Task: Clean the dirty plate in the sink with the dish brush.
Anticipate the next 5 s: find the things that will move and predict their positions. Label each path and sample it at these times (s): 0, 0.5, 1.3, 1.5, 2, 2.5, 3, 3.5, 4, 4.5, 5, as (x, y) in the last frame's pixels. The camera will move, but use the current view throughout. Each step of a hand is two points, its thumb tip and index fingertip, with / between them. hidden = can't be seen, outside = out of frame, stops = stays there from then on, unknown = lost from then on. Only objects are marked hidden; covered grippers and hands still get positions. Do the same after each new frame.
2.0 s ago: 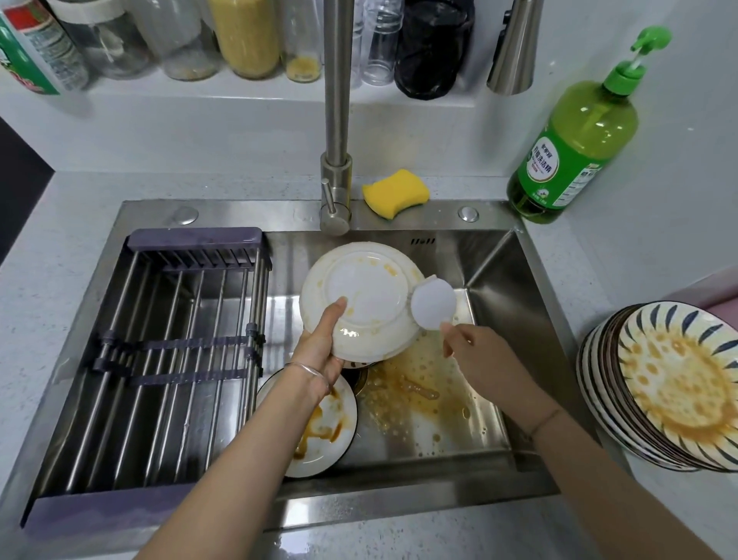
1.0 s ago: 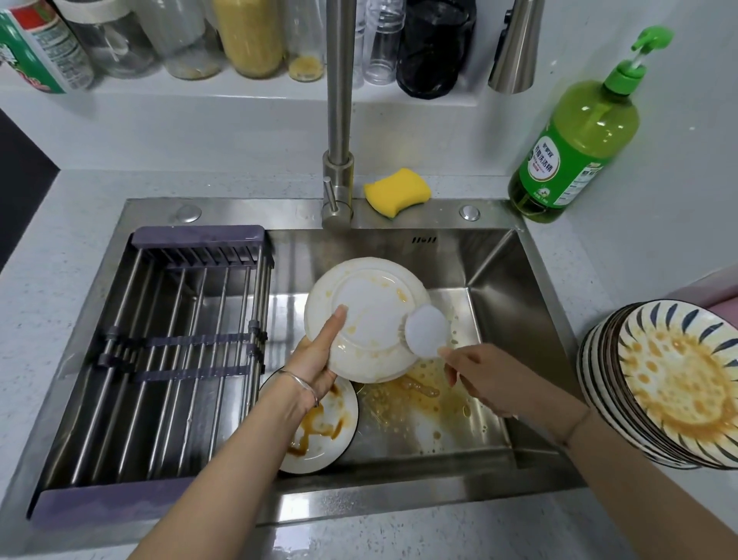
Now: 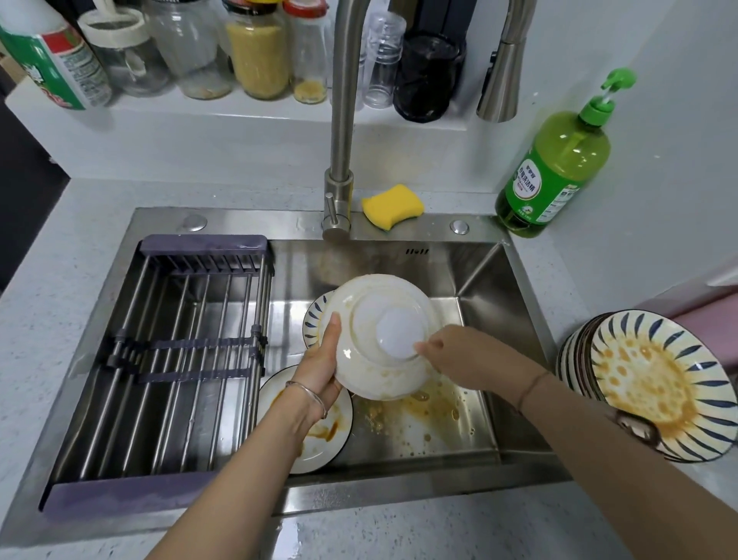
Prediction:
white dish brush with long handle: (400, 334) (377, 325) (391, 345) (436, 297) (516, 293) (635, 288) outside outside outside (440, 285) (395, 288)
white plate with blue-striped rim: (382, 337) (388, 345) (396, 350) (405, 353) (412, 333) (507, 323) (654, 354) (660, 375) (684, 378) (675, 380) hidden
sauce-stained plate with blue-striped rim: (319, 320) (319, 320) (319, 320) (319, 320) (319, 320) (319, 320) (319, 320) (319, 320) (319, 320) (342, 330) (347, 338)
left hand: (340, 315)/(358, 323) (345, 317)/(364, 328) (352, 318)/(371, 332) (357, 322)/(376, 334) (338, 299)/(389, 322) (465, 310)/(463, 275) (643, 295)/(595, 293) (638, 332)/(591, 304) (579, 340)/(535, 309) (355, 317)/(335, 320) (308, 310)/(305, 320)
right hand: (413, 337)/(432, 364) (402, 338)/(405, 345) (423, 365)/(409, 351) (452, 313)/(449, 327) (485, 293)/(483, 337) (591, 328)/(592, 318) outside/(732, 383) outside/(730, 378) (694, 383)/outside (422, 317)/(421, 319) (381, 311)/(380, 311)

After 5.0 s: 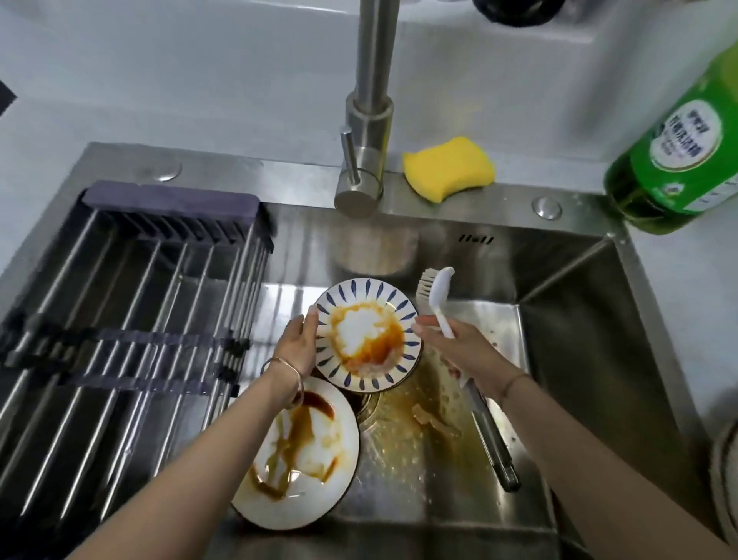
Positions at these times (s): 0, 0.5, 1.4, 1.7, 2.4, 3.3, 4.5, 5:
white dish brush with long handle: (437, 289) (442, 293) (464, 294) (483, 279) (435, 332) (393, 320) (412, 330) (372, 340)
sauce-stained plate with blue-striped rim: (367, 334) (366, 335) (365, 329) (376, 317) (379, 333) (400, 329) (430, 360) (438, 356)
left hand: (313, 304)/(311, 314) (335, 328)/(324, 327) (331, 313)/(322, 307) (338, 283)/(350, 293) (317, 308)/(335, 311) (320, 298)/(346, 302) (326, 320)/(377, 340) (322, 325)/(375, 343)
right hand: (413, 320)/(411, 317) (412, 331)/(416, 315) (419, 322)/(424, 315) (442, 323)/(445, 309) (456, 349)/(458, 377) (414, 328)/(437, 362) (432, 343)/(449, 382) (398, 351)/(420, 399)

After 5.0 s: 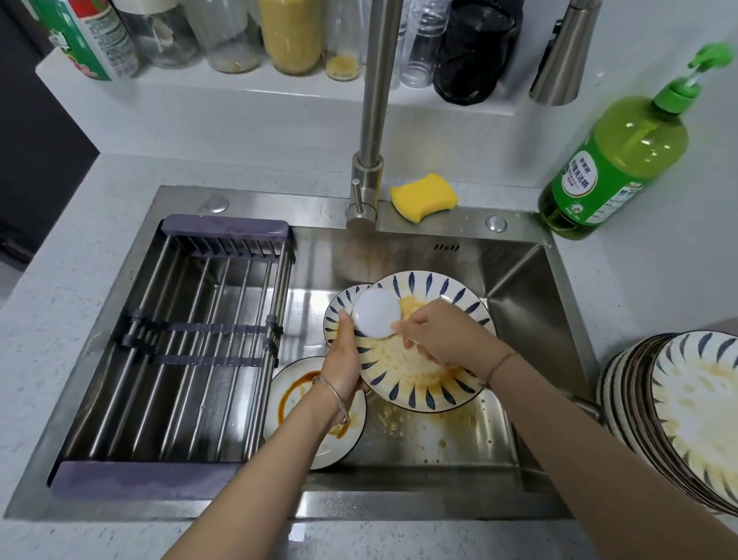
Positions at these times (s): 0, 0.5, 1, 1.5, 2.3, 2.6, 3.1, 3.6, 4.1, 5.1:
white dish brush with long handle: (377, 313) (402, 283) (365, 312) (361, 332) (397, 369) (422, 317) (399, 325) (409, 293) (371, 314) (420, 337)
sauce-stained plate with blue-striped rim: (424, 341) (417, 330) (412, 327) (401, 324) (391, 328) (410, 355) (425, 354) (427, 344) (421, 331) (403, 339)
left hand: (343, 307)/(378, 321) (343, 303)/(381, 315) (335, 305)/(373, 320) (326, 299)/(366, 318) (325, 300)/(358, 309) (344, 320)/(375, 330) (354, 322)/(386, 333) (353, 315)/(385, 325) (344, 311)/(377, 321) (335, 307)/(369, 320)
right hand: (394, 319)/(409, 348) (405, 299)/(405, 327) (379, 324)/(385, 352) (371, 347)/(382, 378) (413, 377)/(435, 404) (435, 326)/(451, 352) (414, 334)/(428, 363) (416, 302)/(422, 333) (382, 325)/(391, 355) (432, 342)/(452, 365)

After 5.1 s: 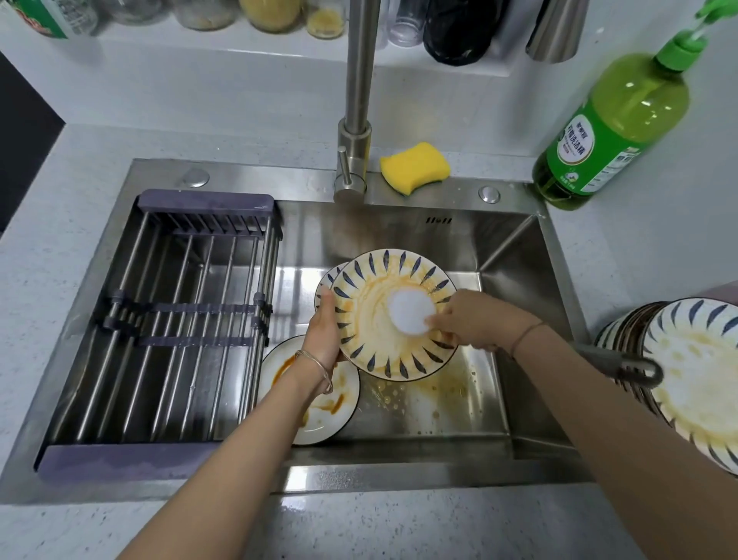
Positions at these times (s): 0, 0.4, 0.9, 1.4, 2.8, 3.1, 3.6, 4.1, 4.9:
white dish brush with long handle: (412, 312) (402, 299) (379, 345) (405, 334) (545, 286) (534, 241) (444, 245) (458, 239) (483, 240)
sauce-stained plate with blue-striped rim: (394, 314) (393, 313) (398, 318) (370, 310) (430, 288) (430, 300) (418, 301) (421, 302) (411, 299)
left hand: (325, 283)/(360, 296) (324, 285)/(359, 295) (322, 286)/(357, 297) (299, 282)/(331, 290) (415, 351)/(466, 306) (442, 317)/(429, 265) (436, 309)/(416, 260) (443, 314)/(427, 257) (422, 307)/(405, 257)
right hand: (424, 316)/(445, 339) (413, 304)/(434, 333) (398, 348)/(424, 374) (417, 339)/(438, 362) (476, 286)/(474, 312) (538, 253)/(512, 297) (464, 262)/(457, 287) (477, 254)/(472, 287) (497, 259)/(481, 292)

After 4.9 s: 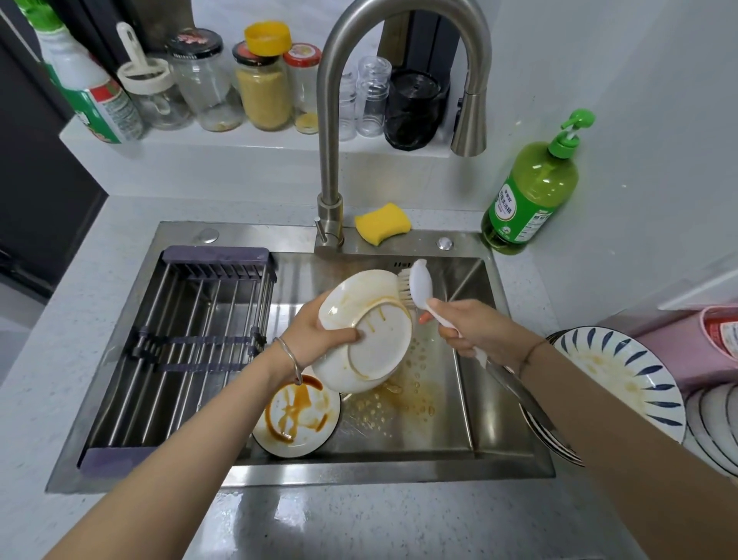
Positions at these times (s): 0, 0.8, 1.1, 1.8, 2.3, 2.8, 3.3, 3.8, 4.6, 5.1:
white dish brush with long handle: (417, 285) (425, 297) (428, 329) (450, 250) (437, 267) (358, 284) (401, 259) (424, 292) (417, 316) (415, 318)
sauce-stained plate with blue-striped rim: (362, 330) (360, 326) (356, 316) (377, 315) (360, 314) (373, 327) (365, 325) (355, 314) (348, 309) (349, 313)
left hand: (367, 336)/(361, 299) (358, 328)/(352, 296) (352, 316)/(344, 287) (366, 315)/(357, 282) (361, 316)/(347, 292) (382, 331)/(370, 299) (376, 326)/(360, 296) (355, 311)/(338, 283) (334, 301)/(328, 291) (337, 309)/(338, 309)
right hand: (428, 299)/(418, 324) (430, 311)/(418, 334) (430, 340)/(414, 361) (414, 308)/(418, 290) (447, 277)/(436, 308) (372, 291)/(378, 317) (415, 272)/(411, 298) (430, 306)/(422, 330) (425, 332)/(417, 354) (423, 335)/(417, 357)

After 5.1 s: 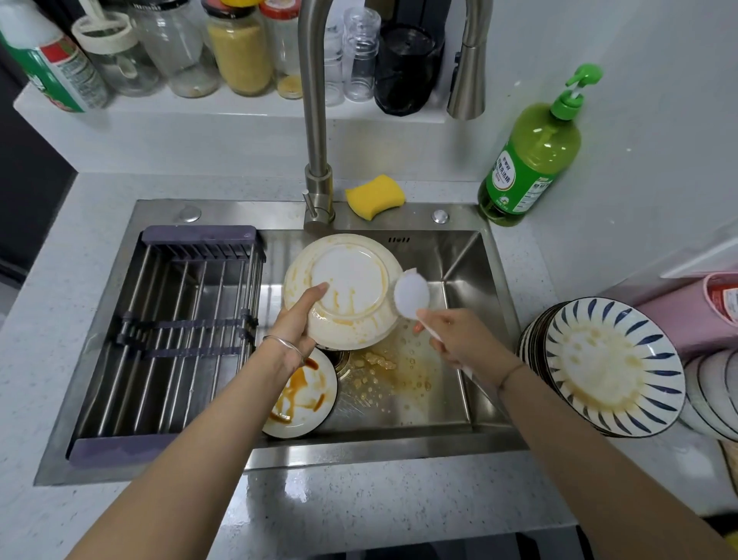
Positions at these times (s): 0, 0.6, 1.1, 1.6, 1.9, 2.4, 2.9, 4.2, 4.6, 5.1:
white dish brush with long handle: (412, 294) (372, 328) (378, 325) (419, 315) (429, 277) (371, 302) (385, 290) (372, 316) (378, 320) (388, 315)
sauce-stained plate with blue-striped rim: (343, 291) (346, 279) (353, 269) (354, 303) (366, 320) (373, 319) (371, 323) (358, 327) (353, 321) (353, 327)
left hand: (330, 288)/(332, 288) (333, 276)/(340, 280) (339, 264)/(346, 267) (339, 297)/(340, 294) (344, 309)/(349, 307) (344, 290)/(355, 304) (334, 296)/(348, 307) (325, 297)/(342, 307) (317, 293)/(332, 303) (316, 297)/(337, 306)
right hand: (421, 311)/(415, 334) (382, 345)/(378, 367) (388, 340)/(385, 365) (428, 328)/(422, 354) (439, 293)/(433, 321) (383, 312)/(390, 339) (396, 297)/(406, 324) (385, 324)/(396, 349) (390, 328)/(401, 352) (405, 329)/(404, 355)

